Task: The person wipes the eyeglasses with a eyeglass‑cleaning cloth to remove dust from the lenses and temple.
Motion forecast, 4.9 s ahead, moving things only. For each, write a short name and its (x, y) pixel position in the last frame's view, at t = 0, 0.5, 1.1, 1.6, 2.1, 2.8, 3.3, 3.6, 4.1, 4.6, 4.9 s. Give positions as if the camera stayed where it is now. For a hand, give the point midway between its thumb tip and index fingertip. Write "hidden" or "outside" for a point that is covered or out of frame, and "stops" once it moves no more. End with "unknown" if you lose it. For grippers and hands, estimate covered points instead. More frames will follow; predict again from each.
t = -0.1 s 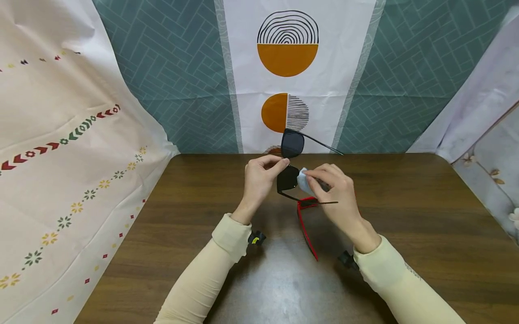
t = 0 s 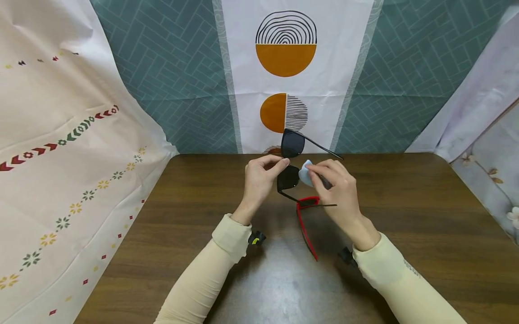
black sunglasses: (291, 162) (296, 163) (297, 160) (296, 161) (293, 160) (290, 158) (291, 158) (289, 159) (278, 163) (271, 171) (263, 172)
light blue cleaning cloth: (307, 174) (286, 180) (299, 170) (300, 173) (295, 186) (303, 187) (309, 182) (309, 182) (316, 180) (320, 178) (325, 177)
left hand: (286, 160) (291, 160) (292, 160) (292, 160) (288, 156) (284, 155) (284, 156) (281, 156) (273, 162) (265, 170) (258, 174)
right hand: (304, 171) (283, 186) (298, 173) (298, 175) (293, 186) (302, 177) (308, 174) (310, 173) (316, 172) (320, 170) (324, 168)

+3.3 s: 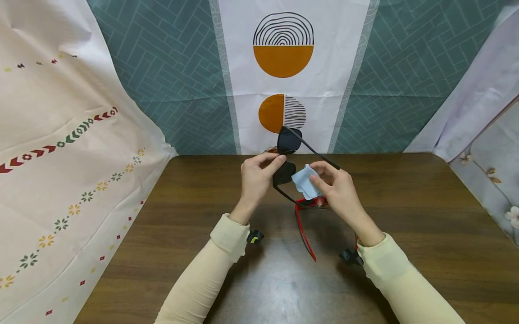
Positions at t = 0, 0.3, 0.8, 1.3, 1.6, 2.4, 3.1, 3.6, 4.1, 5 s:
black sunglasses: (288, 158) (286, 159) (276, 163) (269, 171) (261, 172) (254, 184) stops
light blue cleaning cloth: (307, 182) (307, 182) (314, 180) (318, 178) (322, 177) (335, 173) (341, 171) stops
left hand: (282, 157) (279, 157) (271, 162) (263, 171) (256, 175) (250, 186) (248, 190) (250, 187) (269, 183) (294, 212)
right hand: (306, 174) (307, 173) (314, 172) (318, 170) (322, 168) (335, 163) (341, 162) stops

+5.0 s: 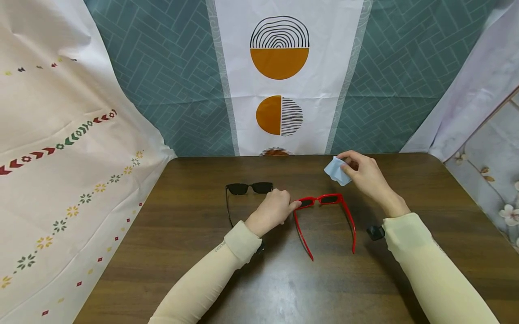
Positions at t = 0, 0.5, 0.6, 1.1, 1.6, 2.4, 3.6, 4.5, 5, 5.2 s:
red-framed sunglasses: (317, 201) (317, 201) (318, 200) (317, 199) (319, 196) (325, 193) (312, 182) (302, 179) (305, 180) (308, 179)
light blue cleaning cloth: (338, 171) (334, 174) (334, 174) (333, 176) (333, 176) (331, 167) (324, 163) stops
left hand: (292, 212) (292, 215) (291, 215) (288, 208) (293, 198) (303, 185) (307, 172) (302, 168) (299, 166) (298, 165)
right hand: (337, 163) (335, 165) (334, 166) (333, 167) (333, 167) (331, 159) (325, 154) (324, 156) stops

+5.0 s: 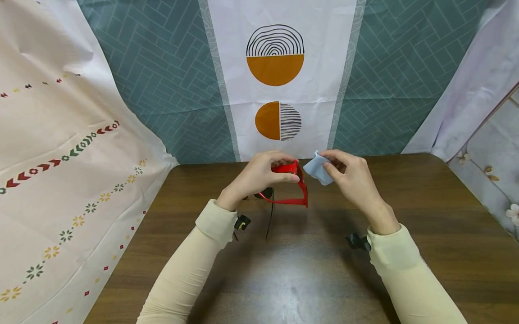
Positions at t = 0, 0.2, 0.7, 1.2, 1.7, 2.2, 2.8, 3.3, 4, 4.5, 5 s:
light blue cleaning cloth: (319, 168) (318, 168) (318, 168) (318, 165) (321, 159) (303, 159) (297, 161) (294, 166) (313, 165) (317, 161) (308, 158)
left hand: (296, 171) (295, 169) (294, 169) (291, 164) (298, 162) (296, 161) (290, 159) (283, 154) (285, 154) (288, 156) (293, 159)
right hand: (319, 161) (318, 161) (320, 160) (322, 157) (323, 155) (300, 165) (294, 170) (293, 177) (314, 160) (320, 155) (310, 161)

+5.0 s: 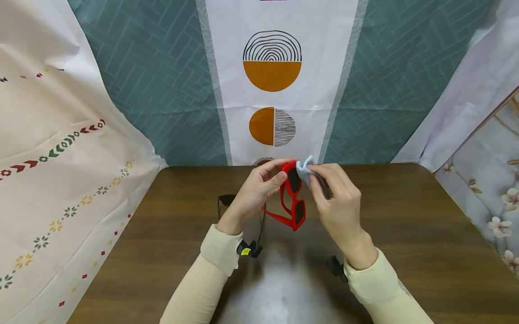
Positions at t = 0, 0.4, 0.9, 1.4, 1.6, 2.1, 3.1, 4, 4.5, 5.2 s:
light blue cleaning cloth: (305, 168) (294, 172) (289, 180) (311, 174) (309, 172) (299, 169) (323, 166) (295, 177) (320, 176) (303, 172)
left hand: (289, 168) (289, 170) (279, 163) (283, 164) (287, 167) (290, 168) (291, 165) (285, 163) (287, 162) (291, 168)
right hand: (307, 171) (291, 181) (287, 189) (315, 168) (312, 169) (294, 178) (323, 165) (294, 188) (320, 170) (298, 177)

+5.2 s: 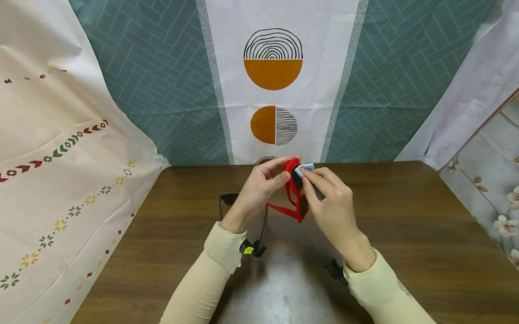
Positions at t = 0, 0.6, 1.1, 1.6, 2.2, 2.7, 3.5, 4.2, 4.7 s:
red-framed sunglasses: (298, 191) (289, 187) (300, 193) (300, 194) (296, 190) (287, 183) (285, 182) (279, 178) (275, 177)
light blue cleaning cloth: (303, 170) (294, 184) (313, 180) (300, 177) (296, 180) (293, 187) (291, 182) (288, 194) (305, 205)
left hand: (292, 166) (283, 159) (296, 168) (294, 167) (285, 160) (275, 153) (273, 151) (265, 147) (264, 144)
right hand: (299, 176) (292, 189) (312, 169) (297, 178) (294, 190) (291, 196) (290, 190) (287, 203) (296, 201)

